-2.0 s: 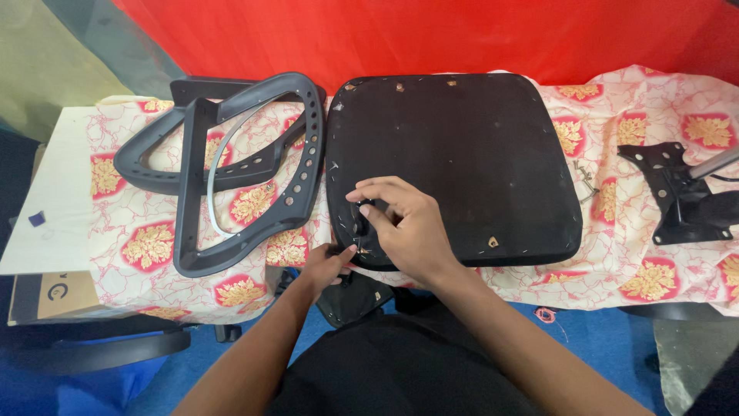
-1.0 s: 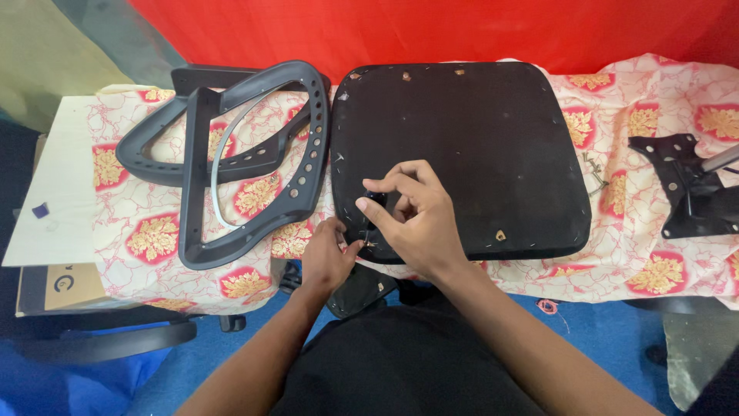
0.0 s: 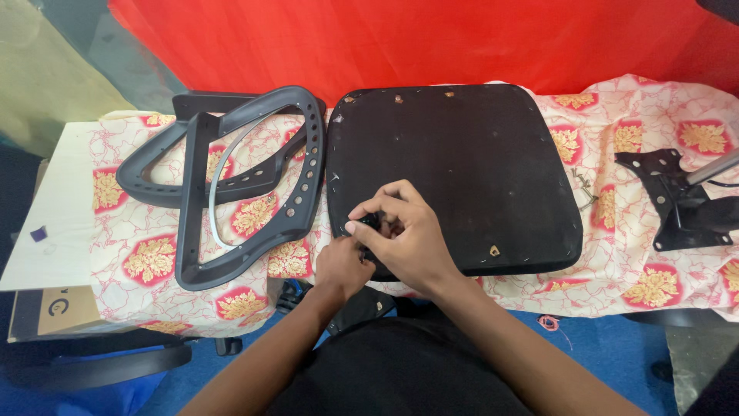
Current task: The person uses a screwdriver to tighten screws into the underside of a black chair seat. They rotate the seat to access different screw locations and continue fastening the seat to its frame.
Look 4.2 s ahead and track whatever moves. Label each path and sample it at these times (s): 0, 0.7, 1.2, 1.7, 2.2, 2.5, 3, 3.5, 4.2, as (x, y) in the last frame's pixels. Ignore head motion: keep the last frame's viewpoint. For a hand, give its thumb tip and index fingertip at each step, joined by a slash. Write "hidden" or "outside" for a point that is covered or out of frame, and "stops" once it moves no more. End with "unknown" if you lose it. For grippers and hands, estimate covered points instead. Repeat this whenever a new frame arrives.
black-handled screwdriver: (369, 225) (360, 228) (367, 226) (364, 233) (373, 228) (361, 196) (359, 227) (374, 228) (377, 220)
left hand: (366, 262)/(364, 251) (368, 255)/(356, 257) (367, 261)/(355, 256) (366, 259)/(354, 257) (367, 247)/(362, 250) (366, 239)/(357, 241) (371, 253)/(359, 247) (367, 256)/(362, 252) (378, 252)/(362, 252)
right hand: (355, 230)/(354, 220) (349, 233)/(346, 208) (358, 228)/(353, 201) (356, 235)/(348, 216) (363, 224)/(360, 216) (357, 233)/(385, 179) (349, 228)/(355, 208) (363, 227)/(361, 213) (367, 225)/(371, 197)

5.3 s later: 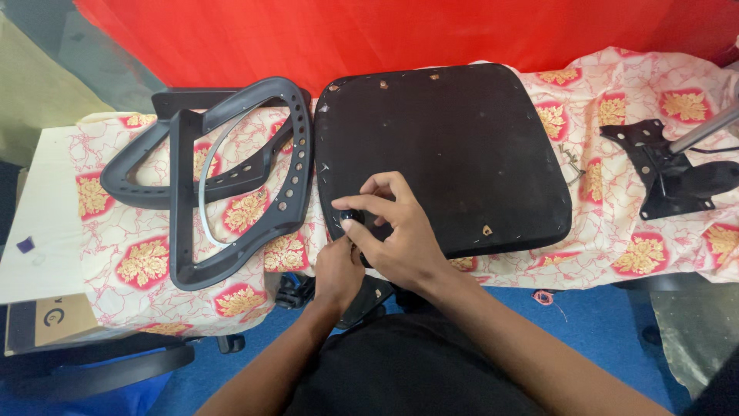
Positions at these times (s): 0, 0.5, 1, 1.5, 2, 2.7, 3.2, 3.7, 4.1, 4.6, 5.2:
black-handled screwdriver: (352, 218) (357, 216) (354, 221) (364, 209) (367, 210) (366, 209) (355, 208) (357, 208) (353, 217) stops
right hand: (348, 227)/(336, 207) (353, 219)/(341, 200) (361, 209)/(345, 202) (352, 216)/(365, 191) (364, 211)/(359, 197) (346, 218)/(349, 189) (356, 214)/(349, 187) (359, 212)/(350, 187) (348, 214)/(336, 198) (345, 223)/(342, 196) (351, 219)/(339, 201)

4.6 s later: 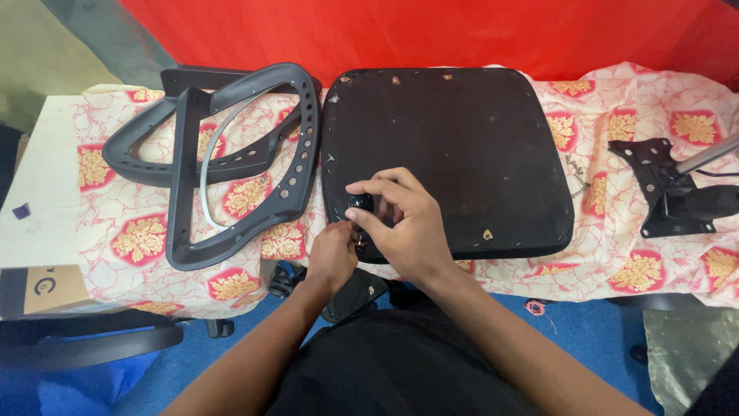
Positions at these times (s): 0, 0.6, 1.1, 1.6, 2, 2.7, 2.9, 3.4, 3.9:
black-handled screwdriver: (363, 207) (364, 212) (356, 212) (360, 209) (359, 207) (361, 215) (360, 208) (361, 214) (379, 214)
left hand: (347, 241)/(352, 238) (358, 248)/(356, 242) (358, 240)/(351, 239) (361, 243)/(350, 247) (362, 244)/(353, 239) (360, 238)/(351, 249) (361, 239)/(348, 249) (364, 239)/(352, 245) (362, 249)/(356, 248)
right hand: (352, 218)/(351, 191) (358, 215)/(348, 196) (344, 228)/(343, 197) (356, 221)/(343, 191) (356, 220)/(343, 190) (350, 226)/(340, 208) (358, 220)/(349, 189) (355, 231)/(347, 203) (369, 222)/(367, 192)

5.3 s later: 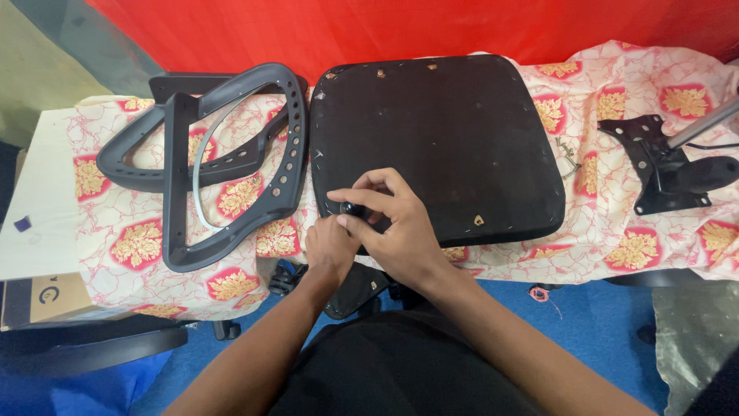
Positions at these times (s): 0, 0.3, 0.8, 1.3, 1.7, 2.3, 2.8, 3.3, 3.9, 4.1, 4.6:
left hand: (356, 225)/(349, 232) (354, 223)/(348, 233) (360, 231)/(349, 235) (354, 240)/(347, 235) (350, 243)/(347, 238) (348, 234)/(343, 233) (349, 237)/(342, 231) (352, 238)/(340, 231) (353, 235)/(342, 240) (351, 231)/(341, 243) (354, 240)/(345, 234)
right hand: (343, 225)/(331, 198) (344, 224)/(331, 199) (343, 223)/(330, 201) (343, 221)/(334, 189) (342, 225)/(332, 190) (342, 225)/(331, 192) (349, 217)/(340, 180) (357, 221)/(341, 183) (346, 212)/(329, 183) (349, 206)/(329, 182) (351, 208)/(344, 164)

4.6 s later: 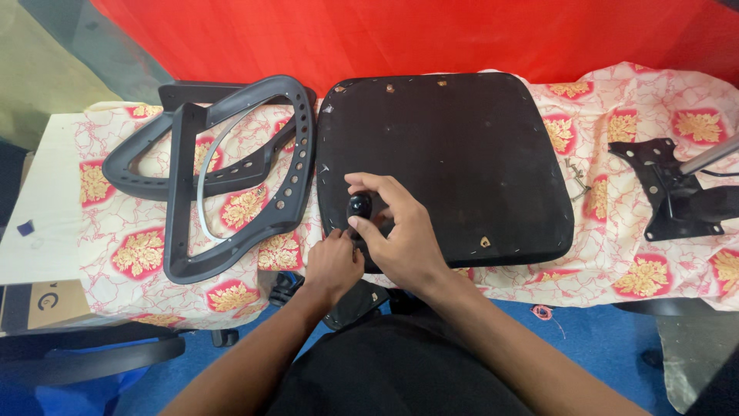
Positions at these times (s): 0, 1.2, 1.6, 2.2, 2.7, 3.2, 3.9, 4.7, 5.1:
black-handled screwdriver: (358, 210) (389, 201) (376, 198) (411, 202) (437, 217) (520, 189) (576, 186) (528, 94) (503, 62)
small metal screw: hidden hidden (352, 236) (381, 223) (414, 215) (495, 180) (581, 155) hidden hidden
left hand: (356, 249)/(347, 243) (354, 234)/(346, 234) (351, 235)/(351, 224) (375, 211)/(375, 213) (414, 210)/(413, 209) (462, 191)/(451, 184) (433, 209)/(385, 172) (434, 179)/(405, 146) (449, 151)/(427, 117)
right hand: (355, 221)/(349, 177) (382, 210)/(375, 179) (370, 212)/(365, 179) (394, 214)/(395, 184) (419, 221)/(420, 212) (500, 191)/(503, 187) (559, 178)/(569, 169) (508, 93)/(529, 71) (500, 67)/(515, 50)

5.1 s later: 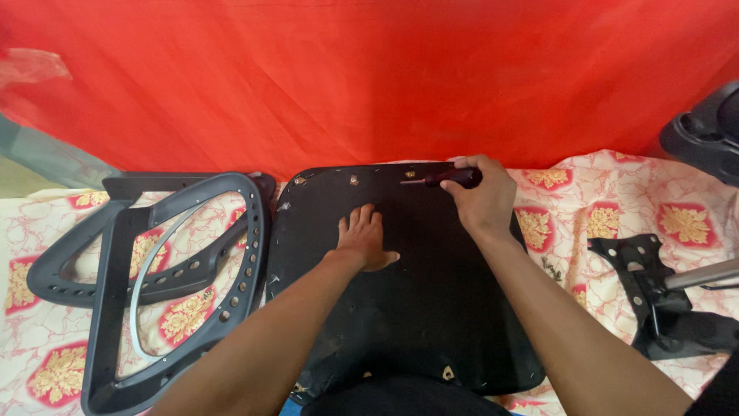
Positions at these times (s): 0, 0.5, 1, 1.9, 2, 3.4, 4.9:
black-handled screwdriver: (447, 178) (456, 173) (537, 291) (545, 338) outside (542, 365) (559, 280)
black chair seat: (402, 272) (402, 272) (402, 258) (404, 270) (408, 273) (389, 324) (423, 286)
left hand: (398, 259)/(377, 214) (362, 206)/(317, 181) (308, 274)/(257, 288) (293, 265)/(291, 272) (292, 270)/(304, 274) outside/(317, 400) (313, 384)/(313, 377)
right hand: (444, 184)/(460, 166) (471, 145)/(486, 148) (500, 259)/(527, 268) (503, 297)/(560, 305) (515, 320)/(581, 363) (527, 301)/(536, 315) (530, 269)/(528, 261)

